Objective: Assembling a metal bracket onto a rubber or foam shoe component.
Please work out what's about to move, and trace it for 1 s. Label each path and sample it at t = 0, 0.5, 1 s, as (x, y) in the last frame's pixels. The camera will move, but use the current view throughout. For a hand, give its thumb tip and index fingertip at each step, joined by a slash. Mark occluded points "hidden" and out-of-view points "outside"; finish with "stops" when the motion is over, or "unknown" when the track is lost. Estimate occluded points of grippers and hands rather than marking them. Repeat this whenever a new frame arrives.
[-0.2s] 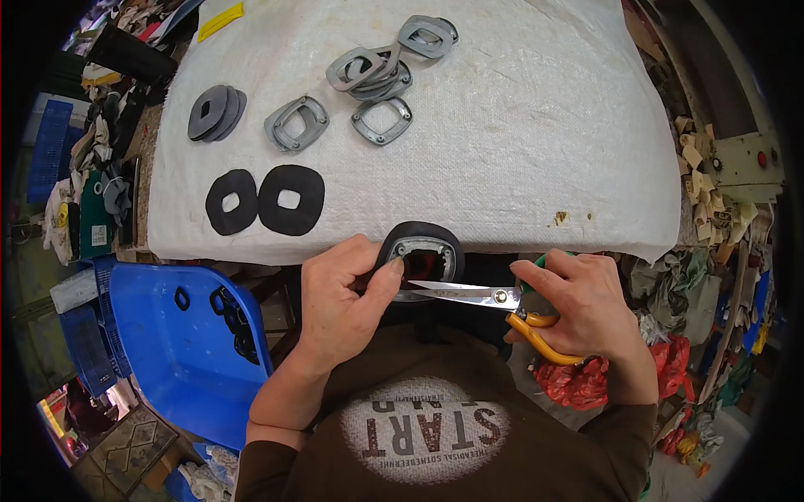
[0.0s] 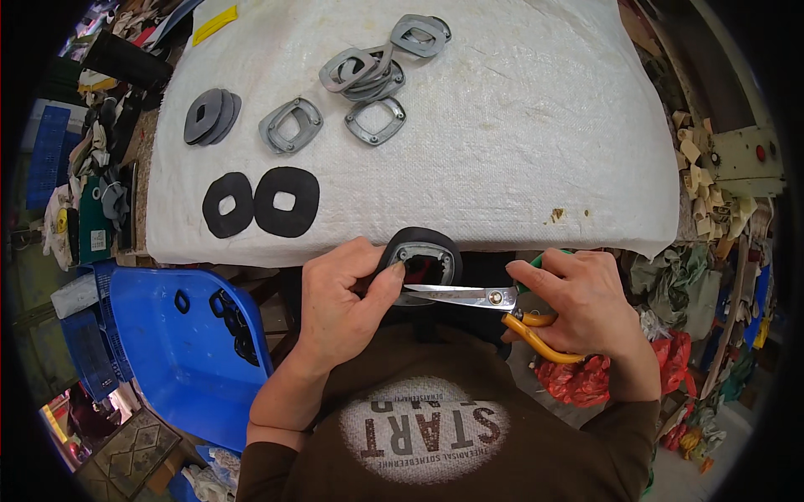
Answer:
scissors with yellow and green handles: (502, 299) (504, 304) (602, 172)
right hand: (514, 334)/(522, 272) (526, 329)/(525, 279) (588, 203)/(609, 174)

